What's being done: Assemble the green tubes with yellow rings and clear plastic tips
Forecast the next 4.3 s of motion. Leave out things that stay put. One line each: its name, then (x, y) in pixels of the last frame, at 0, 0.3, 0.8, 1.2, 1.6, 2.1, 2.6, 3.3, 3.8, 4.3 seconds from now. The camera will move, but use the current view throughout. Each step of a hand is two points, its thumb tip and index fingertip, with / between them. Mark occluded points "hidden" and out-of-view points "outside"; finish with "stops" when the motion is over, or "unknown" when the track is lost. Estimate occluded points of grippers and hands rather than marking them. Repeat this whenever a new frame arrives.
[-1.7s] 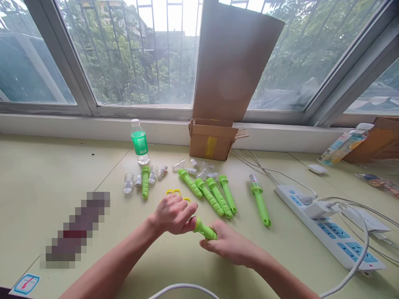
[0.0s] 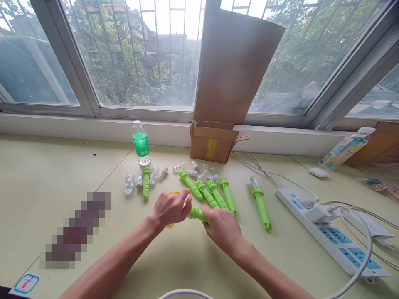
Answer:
green tube with clear tip: (199, 214) (197, 214) (240, 185) (241, 190) (245, 200) stops
ribbed green tube: (218, 196) (218, 196) (218, 196) (218, 196) (218, 196) (219, 197) (209, 193) (205, 200) stops
yellow ring: (188, 203) (188, 203) (188, 203) (188, 203) (187, 198) (185, 191) (183, 185) (189, 186) stops
left hand: (188, 198)/(188, 195) (188, 197)/(188, 190) (188, 203)/(184, 199) (188, 206)/(186, 211) (188, 202)/(192, 204) (186, 199)/(193, 198) (181, 190)/(183, 185) (187, 189)/(185, 182) (188, 192)/(186, 187) (191, 193)/(187, 185)
right hand: (210, 215)/(208, 220) (204, 219)/(198, 210) (243, 195)/(239, 181) (247, 200)/(241, 193) (229, 196)/(227, 188) (221, 204)/(220, 195) (216, 204)/(212, 191) (213, 208)/(206, 197) (214, 206)/(204, 195) (217, 206)/(206, 195)

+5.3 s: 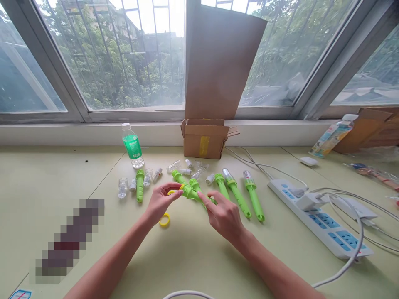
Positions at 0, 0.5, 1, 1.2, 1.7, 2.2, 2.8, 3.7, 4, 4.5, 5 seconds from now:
left hand: (184, 192)/(182, 187) (184, 193)/(183, 188) (184, 193)/(182, 189) (184, 194)/(181, 190) (187, 197)/(182, 191) (186, 198)/(180, 190) (185, 195)/(179, 194) (185, 194)/(177, 194) stops
right hand: (212, 202)/(198, 193) (210, 202)/(198, 194) (210, 203)/(198, 194) (210, 203)/(198, 194) (209, 204)/(198, 194) (211, 204)/(197, 195) (206, 207)/(196, 196) (201, 208)/(194, 195) (198, 209)/(192, 196) stops

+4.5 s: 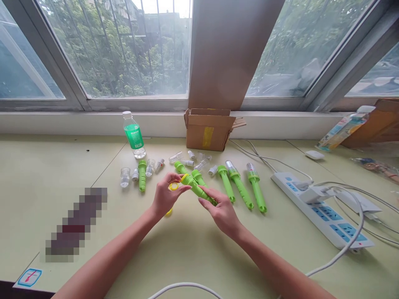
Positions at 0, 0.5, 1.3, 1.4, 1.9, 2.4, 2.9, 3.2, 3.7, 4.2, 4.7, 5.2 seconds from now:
ribbed green tube: (198, 189) (198, 190) (200, 195) (200, 196) (201, 195) (200, 195) (201, 197) (201, 197) (200, 197) (198, 192) stops
left hand: (190, 189)/(180, 182) (190, 188)/(180, 182) (193, 191)/(182, 184) (193, 191)/(182, 184) (192, 191)/(182, 187) (193, 191)/(184, 184) (196, 198)/(185, 183) (194, 195)/(184, 185) (194, 194)/(183, 186) (189, 188)/(179, 182) stops
right hand: (200, 199)/(196, 187) (199, 198)/(195, 188) (197, 200)/(193, 199) (197, 201)/(193, 199) (197, 200)/(193, 199) (198, 197)/(194, 197) (201, 196)/(195, 200) (201, 195)/(195, 197) (201, 194)/(198, 199) (200, 201)/(198, 191) (201, 195)/(196, 198) (200, 200)/(198, 193)

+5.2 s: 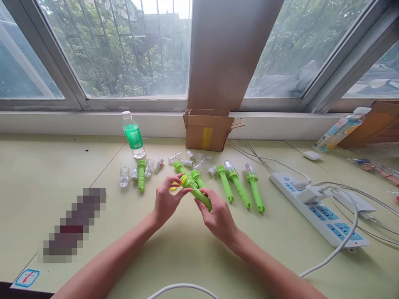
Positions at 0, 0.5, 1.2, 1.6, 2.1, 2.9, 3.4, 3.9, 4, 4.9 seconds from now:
right hand: (199, 200)/(197, 193) (199, 196)/(198, 196) (198, 200)/(199, 193) (198, 199)/(198, 197) (198, 196)/(198, 198) (199, 196)/(198, 200) (200, 193)/(201, 203) (197, 197)/(198, 198) (198, 196)/(199, 199) (197, 198)/(197, 195)

